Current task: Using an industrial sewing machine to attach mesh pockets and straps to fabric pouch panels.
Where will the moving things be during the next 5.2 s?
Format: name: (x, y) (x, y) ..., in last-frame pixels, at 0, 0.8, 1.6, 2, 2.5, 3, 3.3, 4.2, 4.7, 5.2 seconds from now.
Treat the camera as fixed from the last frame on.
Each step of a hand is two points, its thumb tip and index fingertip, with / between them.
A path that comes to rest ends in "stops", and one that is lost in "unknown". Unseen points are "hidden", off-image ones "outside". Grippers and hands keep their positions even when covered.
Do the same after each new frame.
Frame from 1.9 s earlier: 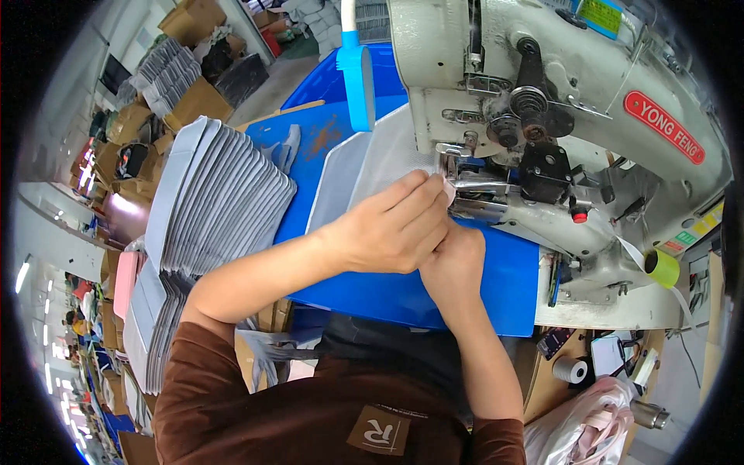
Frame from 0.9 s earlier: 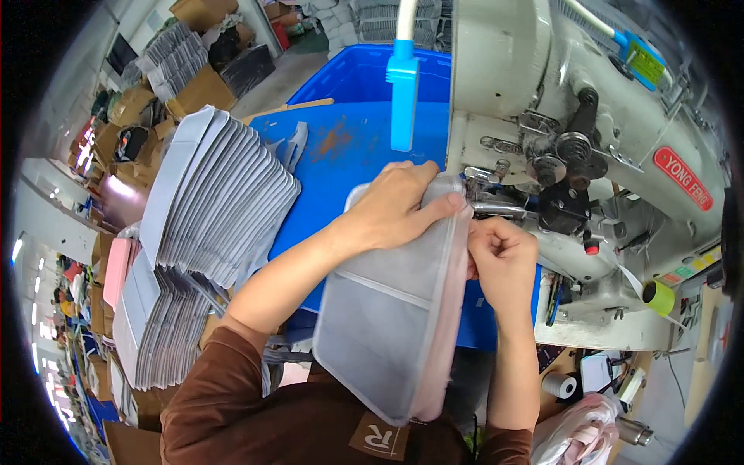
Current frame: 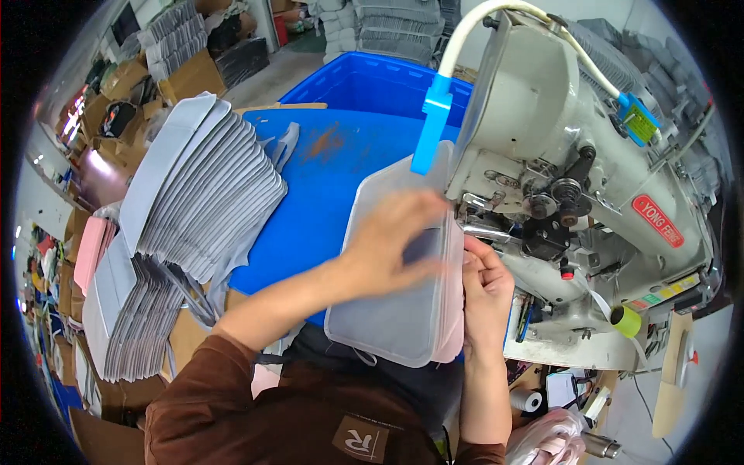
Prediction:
gray mesh pouch with pink trim: (401, 258) (398, 235) (410, 200) (409, 201) (381, 202) (375, 225) (378, 285) (377, 236) (393, 230) (384, 237)
left hand: (438, 265)/(444, 206) (430, 337)/(441, 316) (402, 255)/(403, 237) (428, 268)/(431, 253) (445, 238)/(447, 232) (441, 237)/(441, 185) (449, 232)/(421, 206) (423, 338)/(443, 316) (406, 267)/(396, 263) (416, 317)/(436, 298)
right hand: (457, 256)/(457, 234) (457, 299)/(462, 277) (430, 266)/(436, 276) (416, 266)/(425, 276) (420, 250)/(427, 257) (434, 250)/(438, 258) (452, 248)/(446, 254) (521, 320)/(511, 290) (405, 313)/(400, 295) (438, 296)/(440, 315)

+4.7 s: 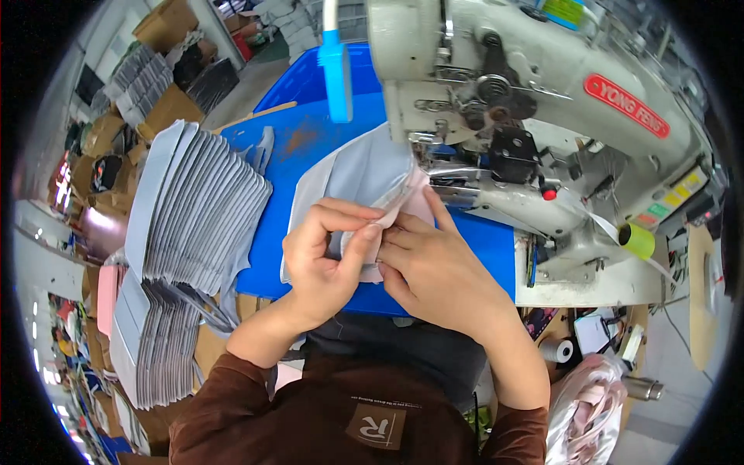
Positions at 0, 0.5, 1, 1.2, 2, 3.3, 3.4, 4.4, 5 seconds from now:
gray mesh pouch with pink trim: (358, 195) (354, 206) (350, 188) (346, 177) (347, 175) (349, 189) (347, 187) (346, 253) (384, 284)
left hand: (377, 228)/(364, 225) (403, 277)/(416, 253) (416, 244)/(423, 221) (414, 221)/(423, 198) (383, 224)/(382, 203) (409, 229)/(419, 204) (410, 224)/(421, 197) (411, 178)/(402, 140) (424, 199)/(411, 168)
right hand: (392, 276)/(384, 259) (424, 253)/(431, 272) (432, 213)/(429, 233) (428, 198)/(422, 213) (388, 210)/(391, 230) (392, 223)/(400, 228) (393, 220)/(400, 223) (419, 206)/(426, 225) (435, 211)/(431, 198)

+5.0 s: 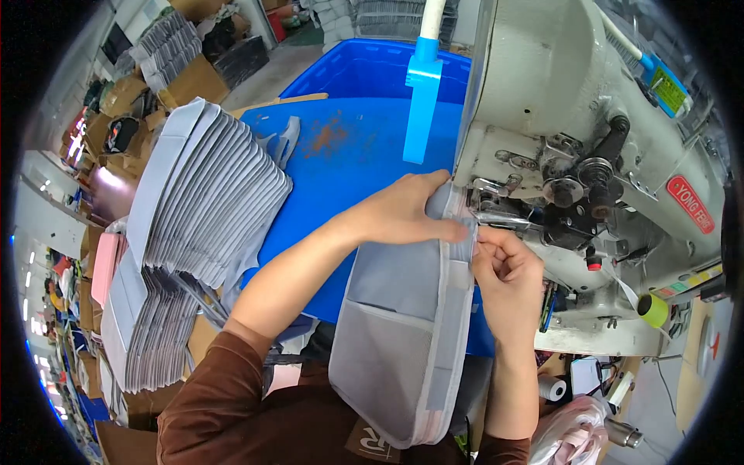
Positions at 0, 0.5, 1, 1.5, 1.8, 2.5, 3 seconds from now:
gray mesh pouch with pink trim: (405, 314) (403, 309) (411, 297) (398, 292) (411, 289) (402, 288) (413, 236)
left hand: (462, 233)/(449, 192) (460, 245)/(449, 175) (470, 226)/(461, 166) (460, 251)/(442, 178) unknown
right hand: (471, 249)/(469, 234) (463, 262)/(479, 228) (491, 261)/(491, 247) (527, 281)/(522, 260) (468, 280)/(483, 245) (467, 276)/(478, 246) (488, 256)/(490, 232)

